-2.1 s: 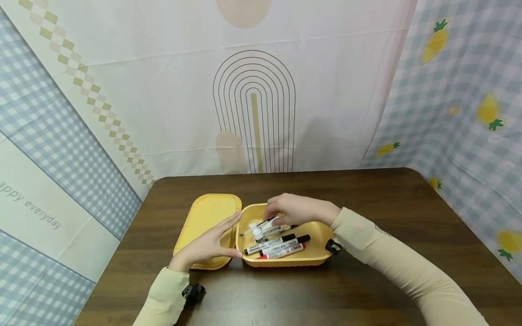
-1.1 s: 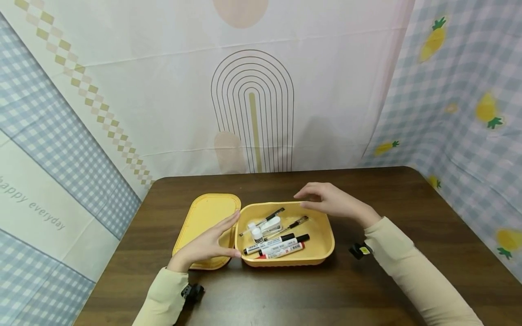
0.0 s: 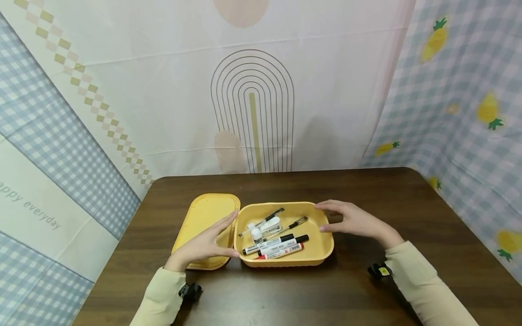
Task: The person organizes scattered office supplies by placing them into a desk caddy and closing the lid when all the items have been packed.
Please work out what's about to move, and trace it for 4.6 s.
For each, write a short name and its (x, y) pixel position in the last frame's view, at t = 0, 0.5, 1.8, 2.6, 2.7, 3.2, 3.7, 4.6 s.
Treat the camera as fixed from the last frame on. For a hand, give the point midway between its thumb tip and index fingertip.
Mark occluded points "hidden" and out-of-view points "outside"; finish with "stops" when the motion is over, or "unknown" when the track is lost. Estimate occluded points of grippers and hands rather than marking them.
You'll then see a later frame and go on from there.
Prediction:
yellow plastic lid: (207, 229) (207, 229) (214, 230) (211, 231) (211, 231) (206, 219) (201, 204) (214, 169)
left hand: (239, 231) (202, 220) (201, 226) (194, 222) (193, 222) (187, 210) (180, 196) (189, 159)

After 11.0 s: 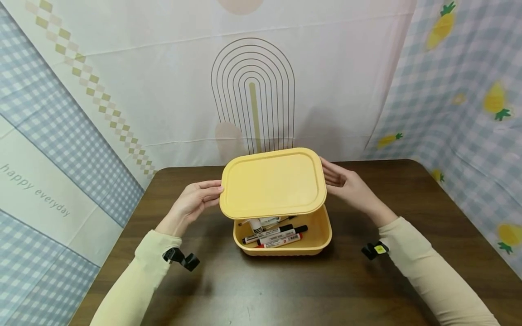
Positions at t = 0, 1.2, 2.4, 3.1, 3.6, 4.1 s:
yellow plastic lid: (272, 183) (275, 193) (282, 216) (281, 220) stops
left hand: (225, 185) (232, 192) (242, 222) (240, 227) (242, 216) (249, 220)
right hand: (320, 171) (322, 195) unknown

